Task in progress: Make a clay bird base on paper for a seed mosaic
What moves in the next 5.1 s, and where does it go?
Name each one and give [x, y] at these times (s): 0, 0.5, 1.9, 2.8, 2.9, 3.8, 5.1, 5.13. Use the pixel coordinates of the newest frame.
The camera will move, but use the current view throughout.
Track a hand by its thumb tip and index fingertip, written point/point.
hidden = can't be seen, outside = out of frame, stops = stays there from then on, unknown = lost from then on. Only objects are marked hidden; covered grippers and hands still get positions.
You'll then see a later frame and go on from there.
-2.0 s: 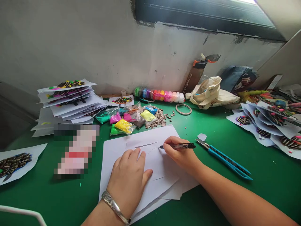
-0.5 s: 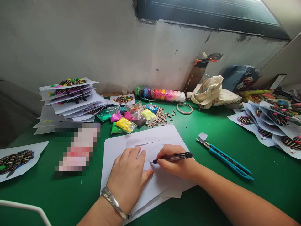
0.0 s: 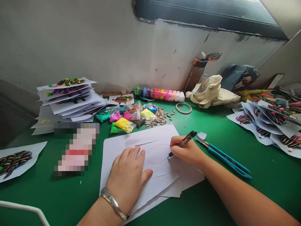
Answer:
black pen: [183, 143] [186, 138] [187, 138] [170, 156] [170, 158] [168, 163] [171, 161] [171, 161]
white paper with bird sketch: [157, 159] [157, 159] [157, 159] [157, 159] [157, 159] [157, 159] [151, 165] [151, 165]
right hand: [174, 150]/[175, 153] [178, 144]/[179, 147] [178, 143]/[180, 147] [157, 155]/[154, 154] [156, 157]/[153, 155] [154, 163]/[151, 162] [157, 161]/[154, 162] [157, 161]/[154, 162]

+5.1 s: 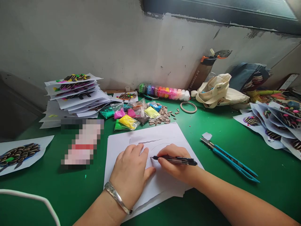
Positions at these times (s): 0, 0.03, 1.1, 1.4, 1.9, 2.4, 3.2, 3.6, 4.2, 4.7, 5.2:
black pen: [175, 160] [175, 160] [189, 137] [188, 141] [184, 151] [185, 146] [188, 144] [189, 142] [183, 151] [183, 151] [188, 144]
white paper with bird sketch: [155, 163] [155, 163] [154, 151] stops
left hand: [150, 167]/[149, 151] [150, 167]/[149, 151] [146, 159]/[144, 142] stops
right hand: [161, 159]/[157, 160] [161, 159]/[157, 160] [174, 137]/[173, 141] [174, 142]/[174, 146] [171, 153]/[169, 156] [172, 150]/[172, 154] [176, 149]/[176, 153] [177, 146]/[177, 151] [170, 153]/[167, 156] [171, 154]/[170, 159] [176, 147]/[175, 152]

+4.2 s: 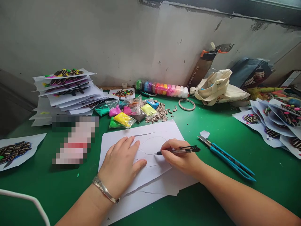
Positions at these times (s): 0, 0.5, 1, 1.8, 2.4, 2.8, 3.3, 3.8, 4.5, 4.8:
black pen: [178, 151] [179, 150] [184, 142] [184, 142] [185, 143] [185, 142] [184, 141] [178, 141] [174, 140] [170, 128]
left hand: [142, 158]/[140, 143] [143, 159]/[139, 143] [142, 158]/[140, 143] [142, 158]/[139, 143] [142, 158]/[140, 143] [142, 158]/[139, 143] [142, 158]/[140, 143] [140, 162]/[139, 145] [139, 158]/[138, 146] [137, 151]/[138, 144]
right hand: [165, 152]/[162, 155] [166, 153]/[165, 158] [171, 146]/[171, 151] [172, 146]/[172, 150] [173, 147]/[174, 152] [173, 146]/[174, 152] [175, 137]/[169, 128] [187, 140]/[169, 130] [180, 133]/[170, 128] [163, 116]/[157, 117]

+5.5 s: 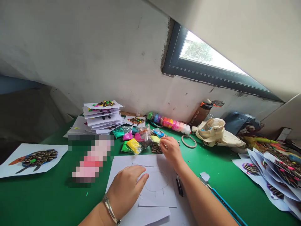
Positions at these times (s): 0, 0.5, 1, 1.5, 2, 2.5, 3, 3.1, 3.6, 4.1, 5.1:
bag of pale yellow clay: [156, 139] [147, 156] [147, 168] [148, 168] [152, 172] [156, 175] [154, 179] [155, 180] [155, 181] [156, 190] [153, 192]
left hand: [146, 173]/[147, 172] [148, 164]/[141, 149] [153, 168]/[152, 169] [151, 168]/[147, 172] [156, 172]/[155, 180] [156, 175]/[160, 180] [155, 175]/[159, 179] [155, 176]/[161, 181] [155, 177]/[160, 178] [157, 182]/[154, 195] [158, 178]/[157, 186]
right hand: [162, 142]/[159, 145] [157, 149]/[155, 153] [156, 164]/[153, 172] [153, 179]/[150, 171] [153, 178]/[155, 177] [156, 176]/[163, 182] [154, 179]/[158, 182] [155, 179]/[156, 183] [156, 181]/[161, 185] [158, 185]/[154, 173] [159, 184]/[155, 180]

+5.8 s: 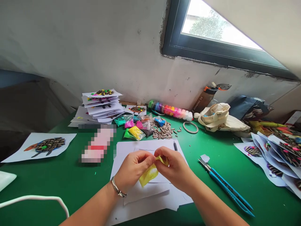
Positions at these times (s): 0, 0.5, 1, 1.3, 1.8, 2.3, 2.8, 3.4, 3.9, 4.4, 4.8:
bag of pale yellow clay: [150, 173] [148, 171] [146, 168] [146, 168] [146, 162] [145, 162] [148, 166] [150, 164] [150, 167] [150, 150] [140, 131]
small piece of yellow clay: hidden hidden [160, 161] [161, 160] [164, 157] [164, 167] [165, 171] [165, 170] [167, 170] [167, 163] [155, 137]
left hand: [156, 157]/[156, 163] [155, 153]/[155, 162] [152, 149]/[150, 157] [152, 150]/[152, 158] [150, 148]/[149, 150] [150, 149]/[149, 151] [154, 155]/[155, 158] [156, 156]/[156, 165] [154, 153]/[156, 161] [148, 145]/[145, 140] [135, 138]/[131, 130]
right hand: [158, 161]/[155, 162] [155, 165]/[158, 164] [157, 168]/[156, 163] [159, 166]/[157, 163] [158, 160]/[155, 153] [155, 156]/[153, 162] [153, 161]/[156, 166] [153, 158]/[158, 166] [153, 156]/[158, 167] [156, 150]/[159, 158] [148, 126]/[149, 132]

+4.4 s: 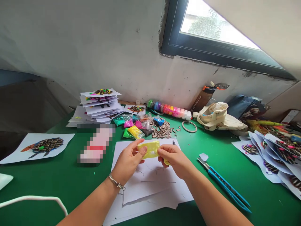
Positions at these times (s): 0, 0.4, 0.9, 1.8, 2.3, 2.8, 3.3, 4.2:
bag of pale yellow clay: [149, 149] [139, 131] [140, 140] [134, 135] stops
small piece of yellow clay: [166, 162] [154, 137] hidden hidden hidden hidden hidden hidden
left hand: [147, 145]/[144, 139] [134, 138]/[131, 130] [135, 137]/[135, 135] [139, 139]/[143, 140] [146, 134]/[158, 130] [140, 133]/[160, 129] [140, 128]/[159, 124] [143, 125]/[165, 122]
right hand: [156, 149]/[158, 157] [147, 126]/[148, 132] [148, 136]/[149, 138] [150, 137]/[149, 130] [147, 145]/[153, 125] [143, 149]/[155, 121] [144, 154]/[153, 121] [146, 154]/[150, 123]

